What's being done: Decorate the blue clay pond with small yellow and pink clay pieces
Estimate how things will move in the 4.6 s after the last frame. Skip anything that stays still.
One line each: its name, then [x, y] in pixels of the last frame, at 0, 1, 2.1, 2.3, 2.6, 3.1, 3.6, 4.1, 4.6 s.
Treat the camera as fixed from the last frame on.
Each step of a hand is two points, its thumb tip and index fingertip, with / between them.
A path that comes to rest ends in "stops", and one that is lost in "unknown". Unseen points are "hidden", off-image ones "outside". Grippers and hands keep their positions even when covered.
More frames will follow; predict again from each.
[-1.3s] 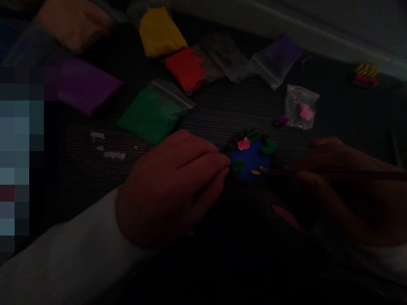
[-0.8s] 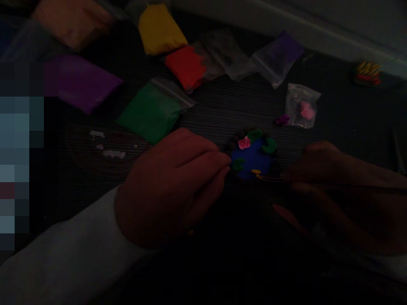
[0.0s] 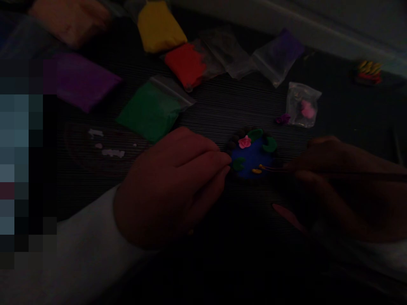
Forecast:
right hand: [297, 183]/[285, 172] [300, 184]/[288, 173] [300, 185]/[287, 173] [301, 185]/[288, 174] [302, 183]/[288, 174] [298, 188]/[285, 175] [307, 182]/[291, 175] [304, 182]/[289, 174] [308, 185]/[291, 177]

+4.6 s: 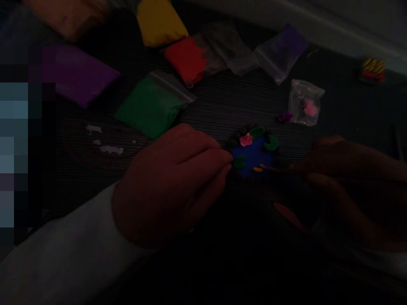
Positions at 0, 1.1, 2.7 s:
pink tweezers: [339, 178] [336, 185] [359, 218]
left hand: [223, 172]/[233, 162] [227, 175]/[233, 163] [218, 169]/[239, 141]
right hand: [310, 184]/[293, 175] [302, 188]/[285, 180] [291, 198]/[304, 193]

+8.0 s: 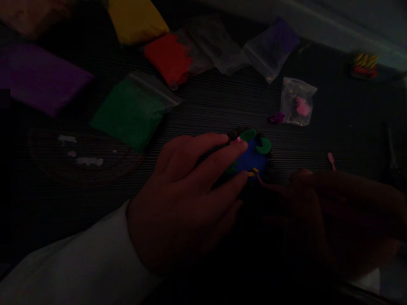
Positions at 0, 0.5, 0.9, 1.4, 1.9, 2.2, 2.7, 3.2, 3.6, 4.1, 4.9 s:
pink tweezers: hidden [338, 208] [349, 193] [338, 190] [336, 189] [335, 190] stops
left hand: [234, 199]/[248, 177] [230, 198]/[247, 177] [244, 204]/[255, 175] [247, 201]/[256, 173] stops

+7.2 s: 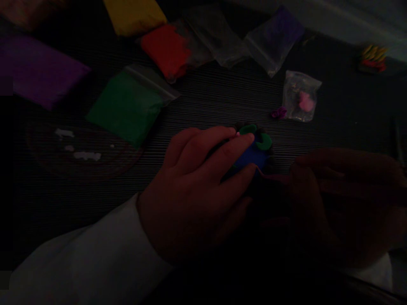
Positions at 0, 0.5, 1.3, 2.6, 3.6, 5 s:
pink tweezers: [336, 186] [336, 185] [337, 185] [337, 193] [337, 194] [338, 199]
left hand: [243, 198]/[256, 170] [244, 199]/[255, 170] [243, 199]/[255, 170] [239, 190]/[248, 163] [240, 191]/[252, 167] [246, 195]/[256, 163]
right hand: [292, 176]/[298, 158] [293, 177]/[301, 159] [290, 178]/[298, 160] [291, 177]/[286, 179] [296, 180]/[293, 173] [291, 182]/[291, 169]

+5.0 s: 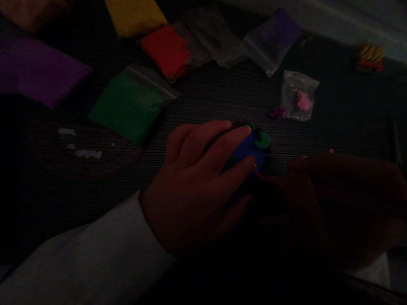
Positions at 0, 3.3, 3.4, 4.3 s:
pink tweezers: [334, 194] hidden hidden [332, 183]
left hand: [244, 193]/[255, 161] [238, 192]/[247, 167] stops

